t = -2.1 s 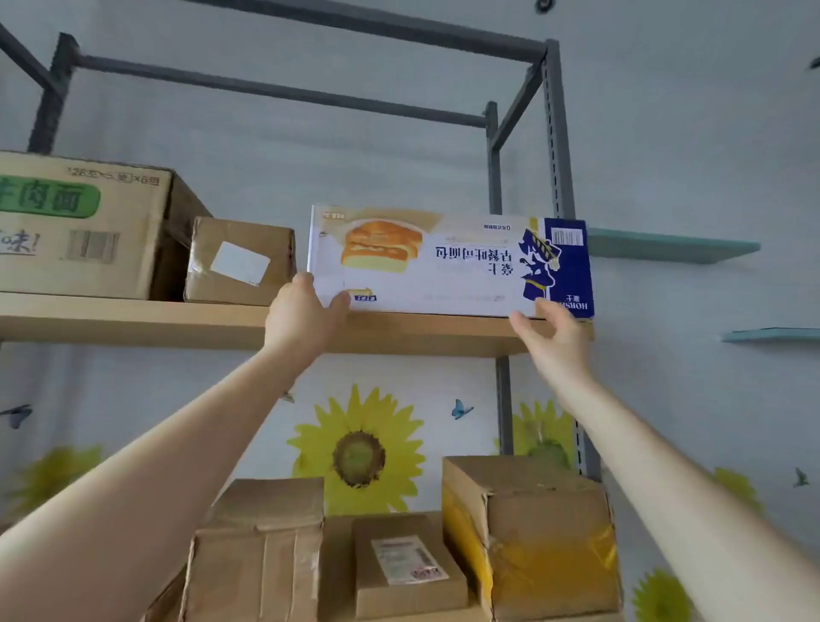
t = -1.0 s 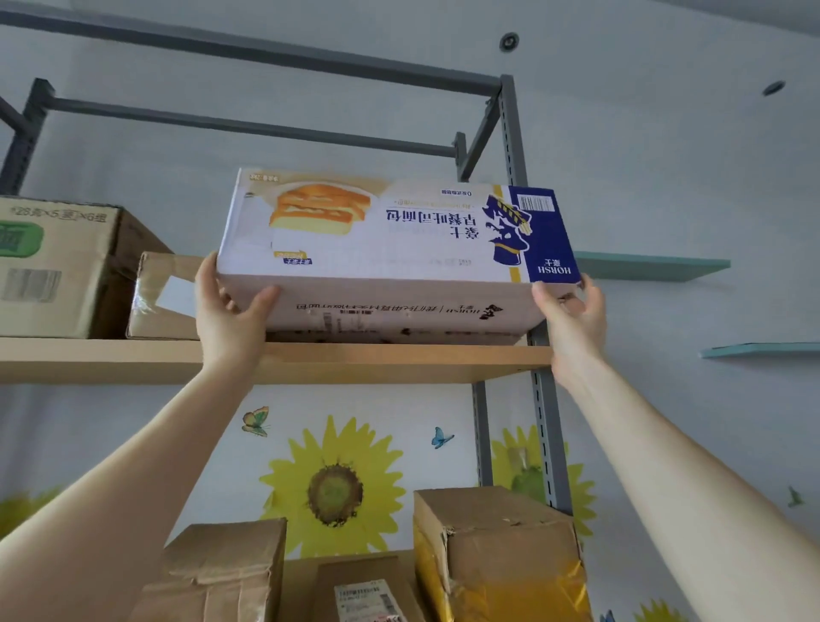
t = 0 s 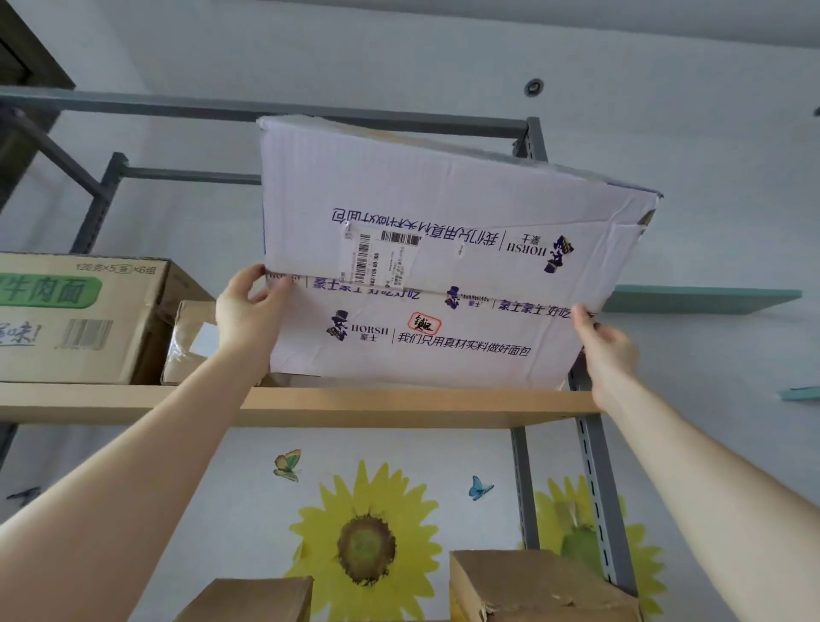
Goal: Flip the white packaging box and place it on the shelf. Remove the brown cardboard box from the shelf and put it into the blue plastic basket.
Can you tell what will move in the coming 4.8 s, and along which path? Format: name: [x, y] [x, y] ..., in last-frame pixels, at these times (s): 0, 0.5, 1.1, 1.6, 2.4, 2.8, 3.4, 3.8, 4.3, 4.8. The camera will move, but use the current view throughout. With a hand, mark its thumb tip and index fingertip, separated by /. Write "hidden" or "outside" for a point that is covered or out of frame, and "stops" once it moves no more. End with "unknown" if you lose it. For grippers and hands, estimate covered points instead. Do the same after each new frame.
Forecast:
white and blue toast bread box: [442, 257] [432, 264] [432, 283] [433, 281] [436, 325] [438, 329] [438, 333] [439, 335] [408, 335] [408, 335]
long brown box with blue-cornered label: [192, 341] [192, 341] [192, 341] [192, 341] [192, 341] [192, 341] [192, 341] [192, 341] [214, 344] [206, 338]
left hand: [285, 275]/[273, 264] [283, 298]/[292, 303] [288, 298]/[288, 310] [315, 348]/[295, 327] [306, 323]/[288, 306] [332, 359]/[299, 331] [344, 377]/[309, 349] [339, 375]/[304, 351] [182, 348]/[171, 347] [193, 333]/[181, 336]
right hand: [576, 305]/[572, 336] [576, 285]/[565, 313] [568, 305]/[565, 317] [552, 342]/[560, 337] [575, 319]/[581, 308] [567, 325]/[586, 296] [564, 356]/[576, 330] [558, 369]/[563, 346] [246, 341]/[256, 325] [232, 311]/[245, 320]

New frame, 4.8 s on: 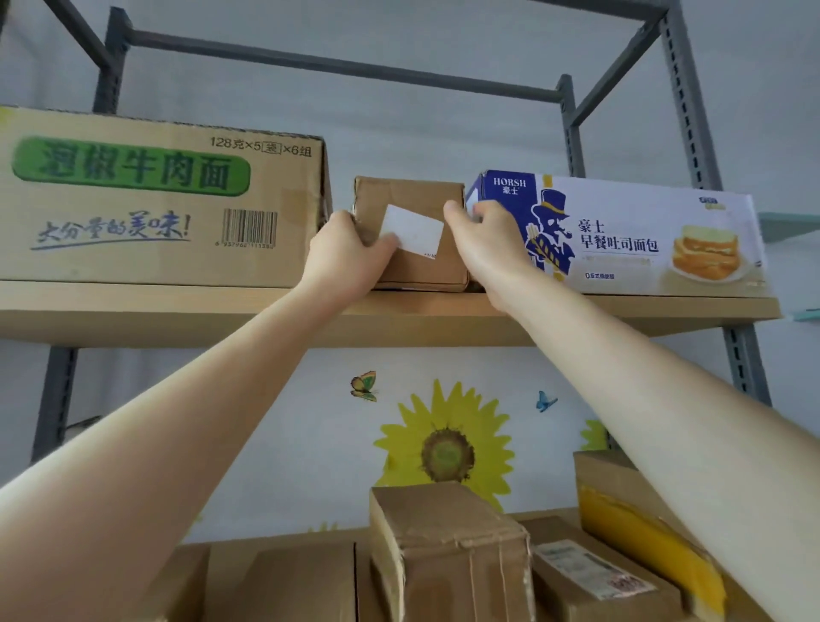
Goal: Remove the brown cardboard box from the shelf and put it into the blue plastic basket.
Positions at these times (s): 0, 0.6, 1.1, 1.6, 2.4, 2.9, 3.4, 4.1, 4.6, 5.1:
long brown box with blue-cornered label: [410, 235] [440, 299] [416, 442] [420, 542] outside hidden hidden hidden hidden hidden
left hand: [391, 229]/[366, 234] [394, 350]/[390, 341] [344, 572]/[364, 531] outside/[345, 552] outside unknown
right hand: [450, 200]/[449, 214] [544, 340]/[535, 350] [556, 517]/[521, 472] [549, 582]/[526, 517] outside unknown

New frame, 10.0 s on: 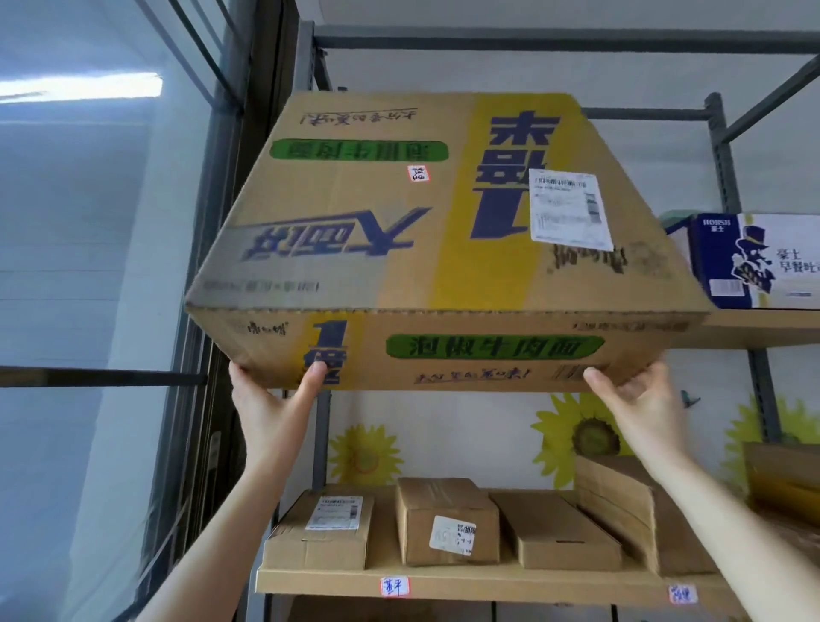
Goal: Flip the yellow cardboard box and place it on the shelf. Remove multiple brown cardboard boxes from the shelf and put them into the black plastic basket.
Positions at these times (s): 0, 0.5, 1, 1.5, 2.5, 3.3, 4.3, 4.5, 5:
large yellow-brown instant noodle carton: [442, 241] [435, 241] [443, 252] [439, 222] [455, 236] [445, 250] [417, 298] stops
flat brown box with white shipping label: [323, 528] [323, 528] [323, 528] [323, 528] [323, 528] [323, 528] [325, 523] [324, 505] [323, 508]
left hand: [324, 365]/[252, 340] [316, 416]/[252, 378] [315, 370]/[247, 356] [284, 272]/[244, 259] [305, 274]/[276, 262] [312, 288]/[291, 282] [293, 528]/[276, 526] [280, 564]/[265, 546] [273, 572]/[260, 551]
right hand: [585, 371]/[616, 365] [573, 421]/[602, 396] [593, 379]/[616, 372] [605, 278]/[622, 265] [609, 291]/[618, 277] [566, 309]/[580, 291] [355, 531]/[357, 517] [359, 573]/[359, 533] [358, 586]/[364, 546]

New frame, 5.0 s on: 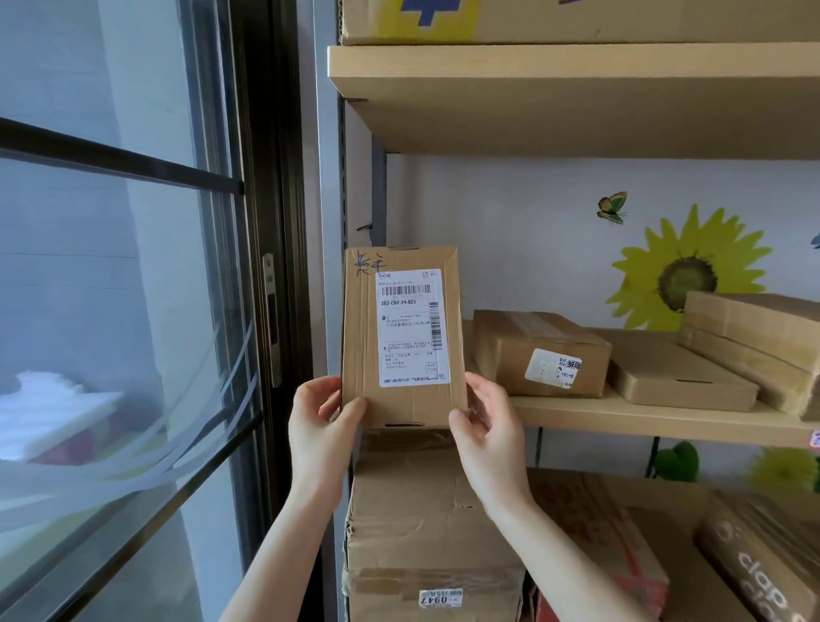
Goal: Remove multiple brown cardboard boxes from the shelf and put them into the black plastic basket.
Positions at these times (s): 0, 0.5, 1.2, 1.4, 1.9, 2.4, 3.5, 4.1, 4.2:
flat brown box with white shipping label: [404, 336] [417, 337] [370, 357] stops
small taped brown box with white stickers: [541, 353] [541, 353] [541, 353] [541, 353] [547, 309] [555, 314] hidden hidden hidden
left hand: [358, 394]/[342, 374] [387, 353]/[360, 330] [441, 331]/[425, 313] [494, 319]/[490, 355] [512, 295]/[526, 300] [506, 324]/[520, 329] unknown
right hand: [452, 412]/[458, 375] [450, 351]/[462, 332] [536, 317]/[526, 309] [594, 313]/[602, 311] [593, 309]/[570, 312] [620, 307]/[607, 292] unknown

